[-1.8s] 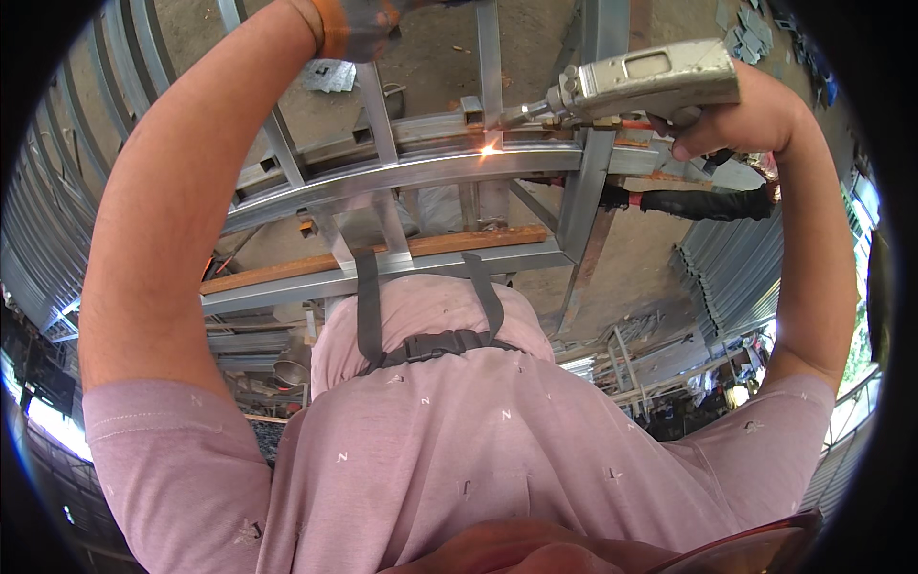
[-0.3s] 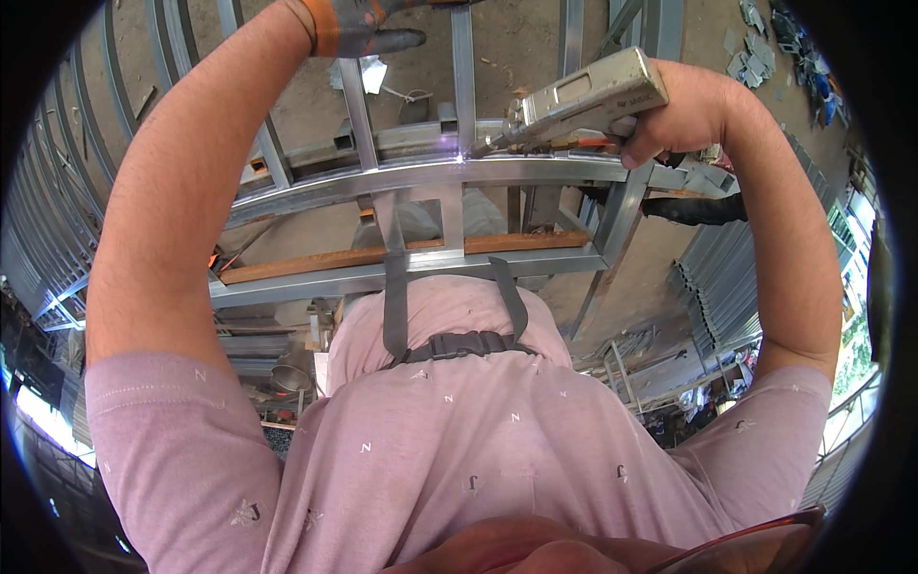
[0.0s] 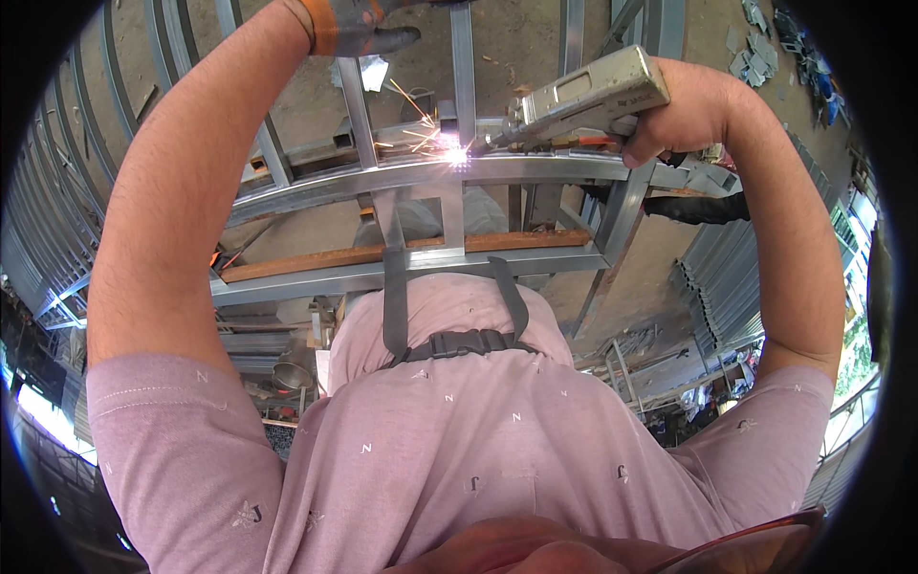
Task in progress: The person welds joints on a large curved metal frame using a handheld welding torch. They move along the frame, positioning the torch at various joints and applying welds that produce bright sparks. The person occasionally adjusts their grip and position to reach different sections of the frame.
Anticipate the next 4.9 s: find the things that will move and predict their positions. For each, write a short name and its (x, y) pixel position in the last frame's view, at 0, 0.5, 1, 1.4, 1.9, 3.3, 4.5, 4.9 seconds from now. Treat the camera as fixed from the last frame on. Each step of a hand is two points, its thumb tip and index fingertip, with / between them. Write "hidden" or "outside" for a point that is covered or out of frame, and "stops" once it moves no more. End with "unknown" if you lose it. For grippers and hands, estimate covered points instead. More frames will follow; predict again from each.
silver handheld laser welding torch: (588, 96) (591, 96) (599, 100) (605, 102) (631, 101) (498, 97) (511, 99) (520, 99)
left hand: (398, 40)/(475, 2) (409, 21)/(478, 2) (405, 25)/(472, 1) (402, 31)/(470, 2) (401, 36)/(478, 2) (334, 46)/(358, 9) (340, 40)/(370, 4) (334, 44)/(362, 8)
right hand: (640, 169)/(607, 122) (636, 159)/(616, 124) (644, 160)/(620, 124) (650, 162)/(621, 122) (667, 167)/(633, 124) (540, 157)/(511, 119) (558, 158)/(522, 116) (567, 162)/(522, 115)

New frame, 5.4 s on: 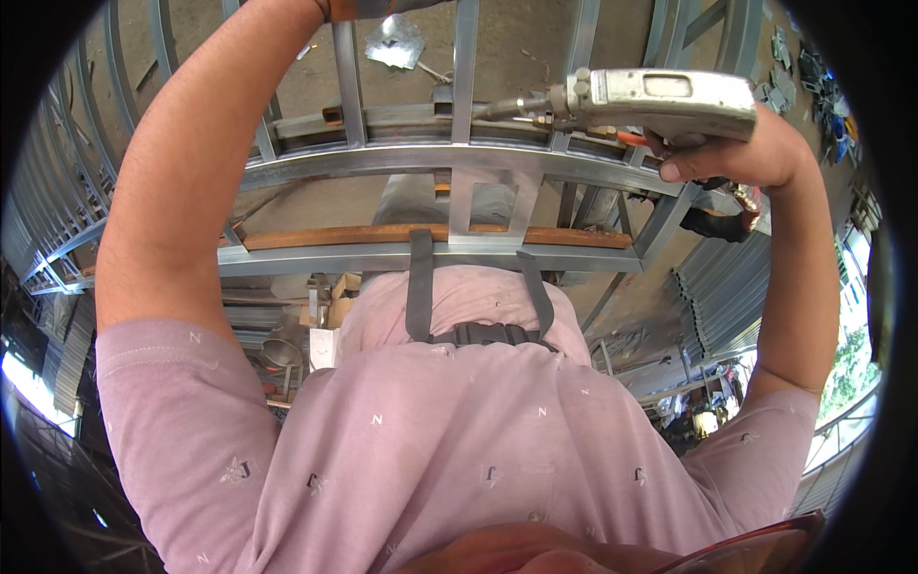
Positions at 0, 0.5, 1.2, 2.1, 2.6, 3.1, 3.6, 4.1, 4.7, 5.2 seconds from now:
silver handheld laser welding torch: (657, 102) (510, 83) (493, 78) (498, 79) (506, 80) (522, 80) (741, 254) (629, 425) outside (557, 546)
left hand: (442, 4)/outside (332, 16)/outside (342, 11)/outside (339, 7)/outside (337, 9)/outside (335, 7)/outside outside (236, 129)/(238, 95) (212, 209)/(200, 181) (211, 163)/(202, 136)
right hand: (668, 177)/(639, 118) (541, 157)/(509, 107) (523, 147)/(499, 108) (534, 146)/(504, 103) (546, 150)/(503, 100) (562, 151)/(525, 101) (704, 293)/(720, 252) (592, 421)/(613, 409) outside unknown

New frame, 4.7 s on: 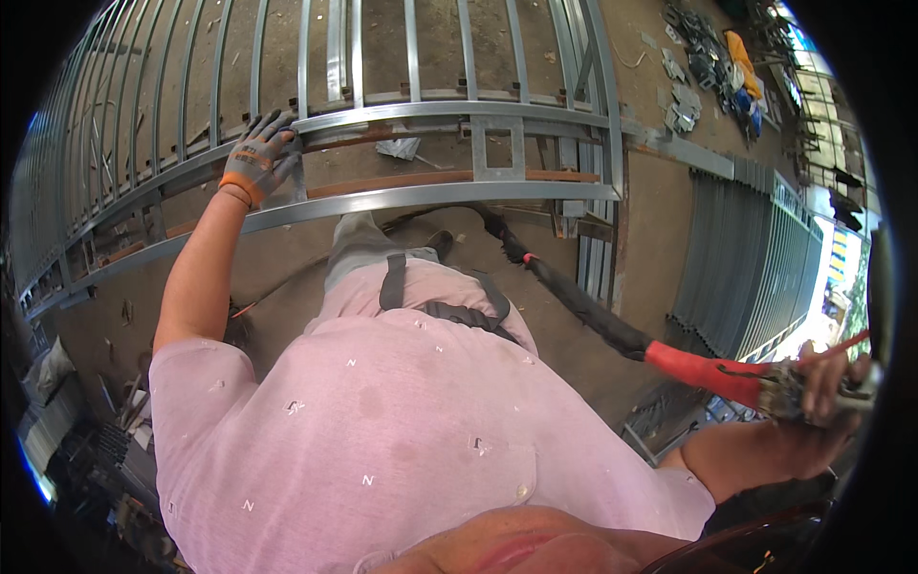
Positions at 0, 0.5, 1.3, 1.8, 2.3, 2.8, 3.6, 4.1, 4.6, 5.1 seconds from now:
silver handheld laser welding torch: (818, 390) (659, 162) (432, 48) (413, 60) (415, 61) (415, 60) (423, 63) (428, 64) (430, 58) (420, 63)
left hand: (292, 158)/(291, 136) (302, 128)/(302, 108) (360, 65)/(372, 53) stops

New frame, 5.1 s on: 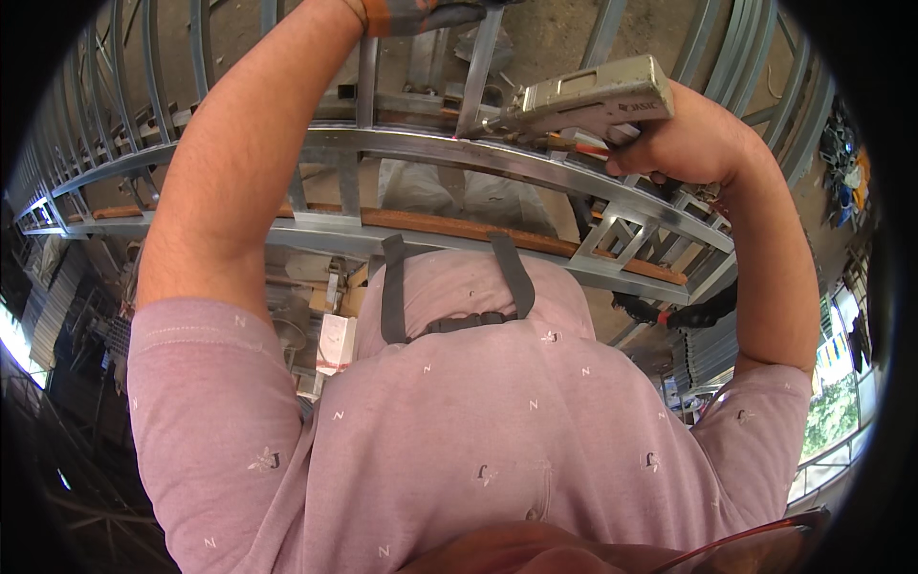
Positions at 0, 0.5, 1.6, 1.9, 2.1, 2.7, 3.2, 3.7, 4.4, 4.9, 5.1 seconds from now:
silver handheld laser welding torch: (591, 99) (596, 103) (629, 92) (584, 72) (530, 64) (500, 73) (500, 79) (498, 79) (506, 81) (512, 81) (526, 84)
left hand: (469, 23)/(499, 7) (467, 22)/(501, 5) (467, 23)/(504, 2) (378, 16)/outside (373, 16)/outside (375, 11)/outside (375, 10)/outside (368, 2)/outside outside (362, 6)/outside (370, 11)/outside
right hand: (612, 167)/(596, 125) (614, 172)/(601, 129) (640, 171)/(633, 135) (602, 159)/(589, 109) (552, 145)/(537, 98) (523, 148)/(510, 111) (526, 148)/(506, 108) (528, 148)/(504, 105) (535, 148)/(514, 108) (541, 152)/(522, 113) (555, 157)/(538, 113)

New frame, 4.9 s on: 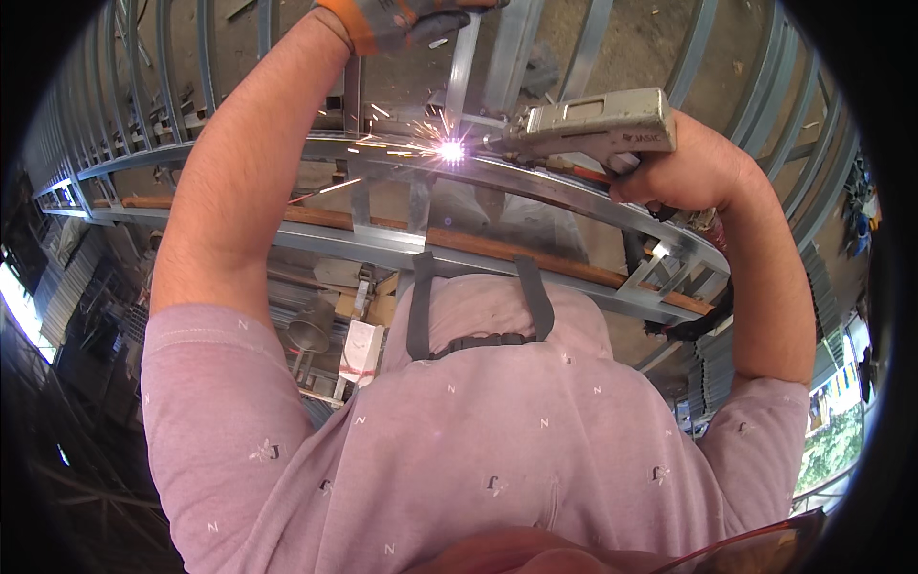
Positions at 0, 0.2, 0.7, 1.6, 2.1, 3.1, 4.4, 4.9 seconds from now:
silver handheld laser welding torch: (595, 123) (608, 128) (571, 116) (477, 97) (479, 98) (489, 100) (369, 77) (366, 78)
left hand: (448, 22)/(486, 8) (456, 29)/(491, 11) (370, 27)/outside (343, 18)/outside (346, 15)/outside (351, 10)/outside (286, 36)/(305, 11) (285, 38)/(300, 15)
right hand: (618, 196)/(600, 154) (630, 202)/(614, 156) (578, 207)/(553, 134) (500, 164)/(480, 121) (501, 166)/(482, 125) (514, 167)/(495, 126) (388, 148)/(386, 110) (384, 139)/(379, 106)

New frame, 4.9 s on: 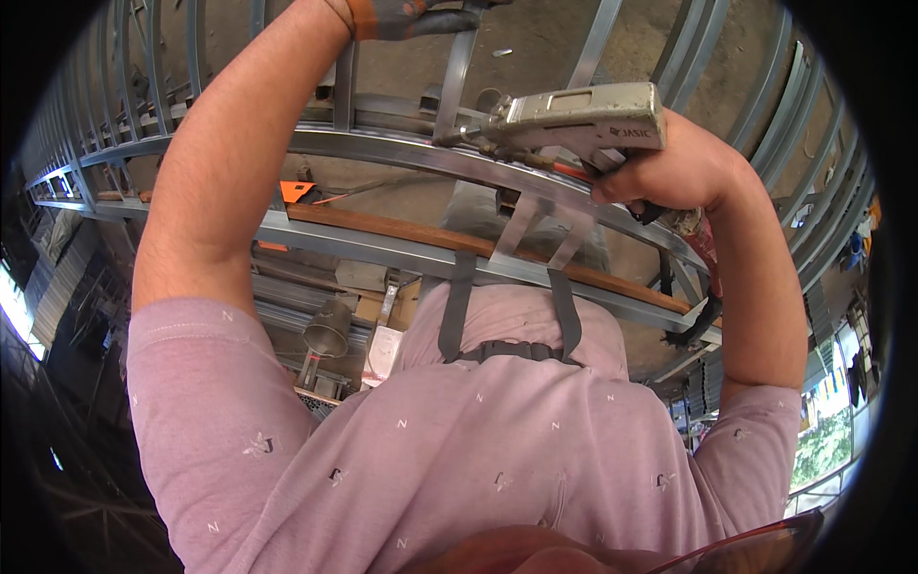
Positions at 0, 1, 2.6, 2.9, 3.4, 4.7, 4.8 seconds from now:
silver handheld laser welding torch: (578, 119) (589, 128) (685, 160) (777, 341) (710, 435) (513, 95) (508, 92)
left hand: (462, 28)/(489, 10) (464, 28)/(499, 9) (469, 11)/outside (312, 81)/(312, 51) (266, 173)/(266, 156) (350, 42)/(380, 11) (355, 42)/(385, 12)
right hand: (601, 194)/(578, 150) (609, 201)/(580, 149) (676, 246)/(666, 190) (733, 377)/(756, 344) (671, 438)/(690, 418) (543, 217)/(534, 154) (535, 203)/(527, 143)

